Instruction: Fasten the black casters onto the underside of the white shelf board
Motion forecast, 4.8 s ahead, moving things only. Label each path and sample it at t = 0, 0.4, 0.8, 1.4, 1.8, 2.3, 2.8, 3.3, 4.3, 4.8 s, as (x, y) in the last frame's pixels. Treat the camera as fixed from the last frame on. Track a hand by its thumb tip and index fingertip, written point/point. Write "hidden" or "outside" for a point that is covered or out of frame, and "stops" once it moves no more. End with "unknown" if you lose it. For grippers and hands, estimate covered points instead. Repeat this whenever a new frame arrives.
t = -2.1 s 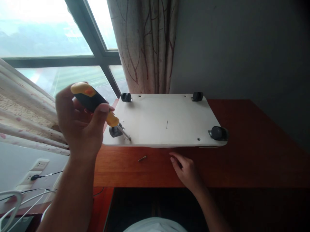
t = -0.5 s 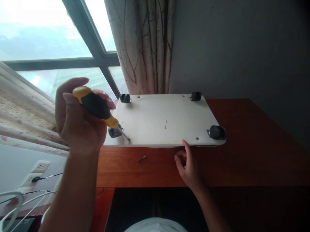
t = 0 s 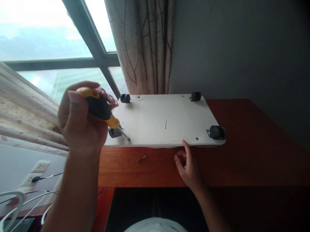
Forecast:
left hand: (66, 88)/(97, 89) (63, 87)/(102, 94) (51, 84)/(99, 91) (41, 93)/(98, 99) (67, 94)/(92, 92) (69, 86)/(97, 86) (51, 85)/(100, 91) (71, 93)/(91, 96) (57, 87)/(94, 96) (72, 97)/(96, 95)

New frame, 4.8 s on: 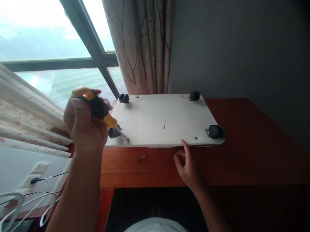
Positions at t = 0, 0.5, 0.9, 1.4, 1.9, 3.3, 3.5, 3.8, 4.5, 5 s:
yellow and black screwdriver: (101, 111) (99, 112) (95, 114) (97, 113) (102, 111) (97, 117) (98, 116) (98, 115) (103, 114) (100, 114)
left hand: (69, 97)/(94, 95) (67, 92)/(94, 97) (51, 98)/(82, 98) (46, 93)/(90, 92) (63, 91)/(95, 86) (62, 108)/(89, 104) unknown

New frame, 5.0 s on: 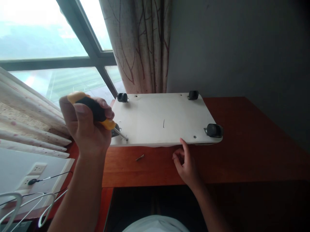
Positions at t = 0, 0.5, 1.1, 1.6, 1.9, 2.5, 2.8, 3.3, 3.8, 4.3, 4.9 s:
yellow and black screwdriver: (98, 114) (98, 113) (105, 113) (110, 112) (111, 113) (88, 107) (78, 89) (93, 74) (112, 67) (121, 65) (123, 67)
long metal screw: (140, 157) (140, 157) (140, 157) (140, 157) (140, 157) (150, 134) (141, 99) (135, 95) stops
left hand: (75, 102)/(90, 100) (61, 98)/(90, 98) (88, 109)/(100, 103) (98, 108)/(110, 97) (107, 109)/(109, 96) (76, 97)/(90, 90) (63, 79)/(75, 72) (89, 66)/(91, 60) (113, 58)/(104, 52) (122, 54)/(113, 51) (125, 57)/(115, 53)
right hand: (175, 156)/(180, 139) (175, 156)/(180, 139) (175, 157)/(180, 139) (165, 165)/(160, 154) (144, 161)/(142, 156) (153, 134)/(150, 134) (143, 97)/(141, 98) (127, 92)/(129, 87) (180, 103)/(179, 98) (230, 136)/(224, 133) (232, 137)/(221, 139)

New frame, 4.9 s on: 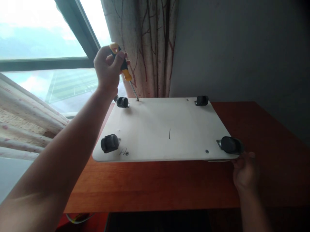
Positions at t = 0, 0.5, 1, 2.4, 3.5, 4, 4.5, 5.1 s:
left hand: (127, 57)/(116, 52) (128, 58)/(120, 52) (129, 52)/(124, 50) (130, 53)/(127, 51) (125, 52)/(127, 52) (136, 63)/(129, 53) (131, 57)/(124, 53) (130, 53)/(129, 52)
right hand: (251, 153)/(235, 152) (243, 152)/(233, 155) (240, 152)/(234, 156) (239, 151)/(234, 158) (239, 152)/(236, 159) (241, 150)/(232, 152) (237, 149)/(232, 152) (236, 150)/(232, 153)

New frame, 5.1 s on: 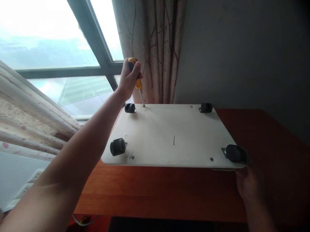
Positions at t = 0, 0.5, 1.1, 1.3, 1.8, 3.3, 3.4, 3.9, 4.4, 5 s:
left hand: (140, 64)/(138, 63) (143, 70)/(138, 61) (141, 67)/(137, 60) (137, 65)/(134, 60) (138, 68)/(137, 63) (133, 66)/(137, 66) (132, 65)/(135, 65) (134, 64)/(139, 68) (141, 68)/(141, 69) (141, 69)/(137, 69)

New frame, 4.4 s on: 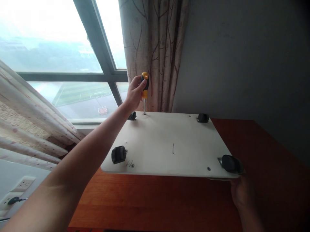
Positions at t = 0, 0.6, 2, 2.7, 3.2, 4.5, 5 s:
left hand: (146, 81)/(145, 81) (145, 81)/(141, 80) (137, 74)/(141, 79) (139, 72)/(138, 77) (139, 72)/(141, 78) (142, 78)/(139, 80) (143, 77)/(142, 79)
right hand: (235, 168)/(231, 171) (235, 168)/(230, 169) (237, 166)/(227, 166) stops

